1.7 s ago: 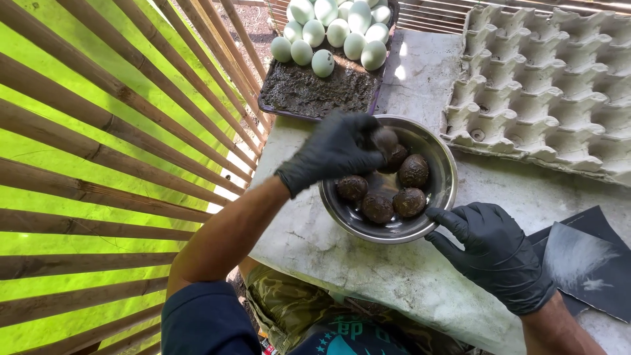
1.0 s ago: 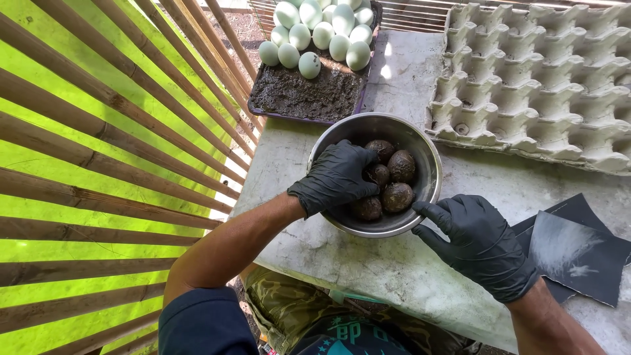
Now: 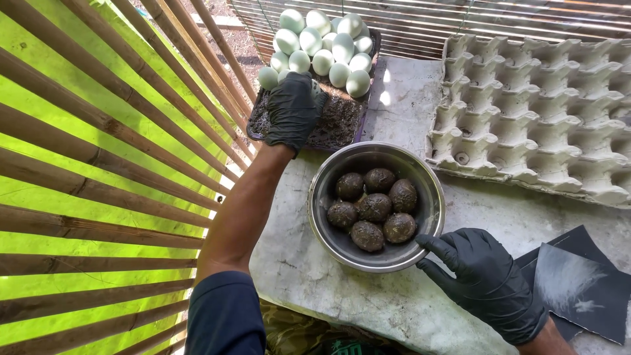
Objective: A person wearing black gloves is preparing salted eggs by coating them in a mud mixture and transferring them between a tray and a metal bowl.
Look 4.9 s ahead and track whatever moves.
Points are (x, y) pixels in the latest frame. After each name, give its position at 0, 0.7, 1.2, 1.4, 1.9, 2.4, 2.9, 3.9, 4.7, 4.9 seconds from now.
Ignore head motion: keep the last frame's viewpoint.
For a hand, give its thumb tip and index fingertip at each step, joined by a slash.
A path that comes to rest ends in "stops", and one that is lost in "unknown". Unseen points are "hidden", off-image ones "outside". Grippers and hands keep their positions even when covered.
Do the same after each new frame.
pale blue-green duck egg: (310, 90) (316, 105) (320, 115) (318, 112) (316, 111) (322, 109) (319, 104) hidden (319, 98) (324, 96)
left hand: (317, 86)/(309, 86) (331, 88)/(322, 83) (323, 117)/(327, 96) (312, 108)/(318, 101) (332, 122)/(313, 107) (331, 106)/(326, 104) (330, 110)/(326, 88) (309, 98)/(315, 95) (317, 102)/(324, 89) (323, 98)/(326, 91)

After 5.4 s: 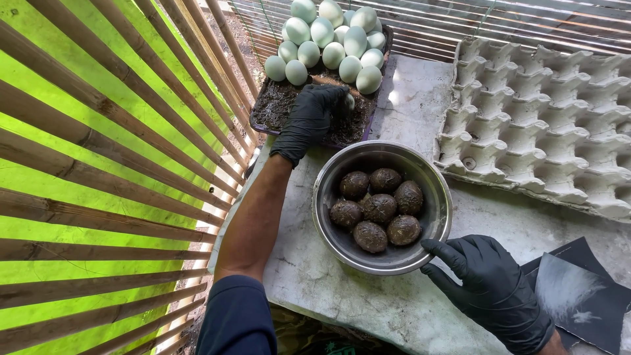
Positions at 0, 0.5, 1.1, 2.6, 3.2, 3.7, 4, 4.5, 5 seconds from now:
pale blue-green duck egg: (344, 102) (346, 113) (343, 116) (332, 106) (337, 113) (341, 118) (349, 118) (349, 116) (336, 106)
left hand: (328, 109)/(353, 101) (344, 112)/(334, 111) (355, 123)/(343, 123) (326, 111)/(336, 106) (336, 119)/(344, 106) (325, 126)/(334, 109) (345, 129)/(342, 112) (355, 121)/(354, 114) (337, 102)/(346, 106)

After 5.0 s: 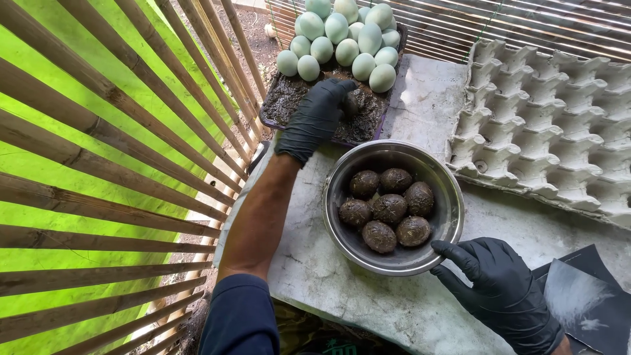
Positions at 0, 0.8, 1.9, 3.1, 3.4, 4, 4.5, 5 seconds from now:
left hand: (351, 98)/(360, 103) (365, 130)/(347, 107) (331, 99)/(335, 95) (369, 120)/(352, 103) (364, 109)/(345, 98) (356, 114)/(339, 104) (348, 97)/(331, 92) (360, 115)/(338, 109)
right hand: (436, 270)/(436, 240) (435, 269)/(436, 241) (436, 268)/(435, 239) (436, 267)/(437, 239) (436, 266)/(437, 239) (437, 267)/(436, 238) (436, 268)/(436, 239) (452, 242)/(458, 217)

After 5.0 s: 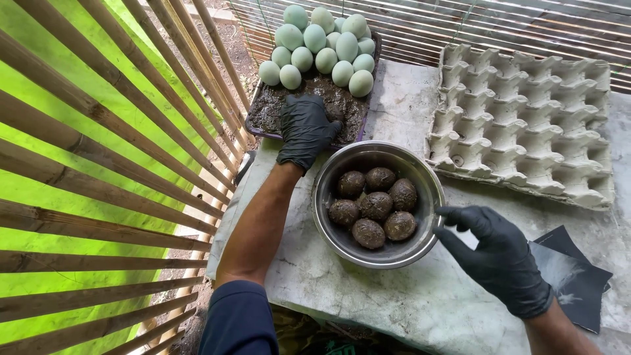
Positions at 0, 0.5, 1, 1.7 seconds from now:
pale blue-green duck egg: (324, 115) (333, 110) (342, 104) (338, 108)
left hand: (341, 120)/(320, 115) (327, 115)/(327, 106) (344, 118)/(346, 91) (346, 116)/(341, 100)

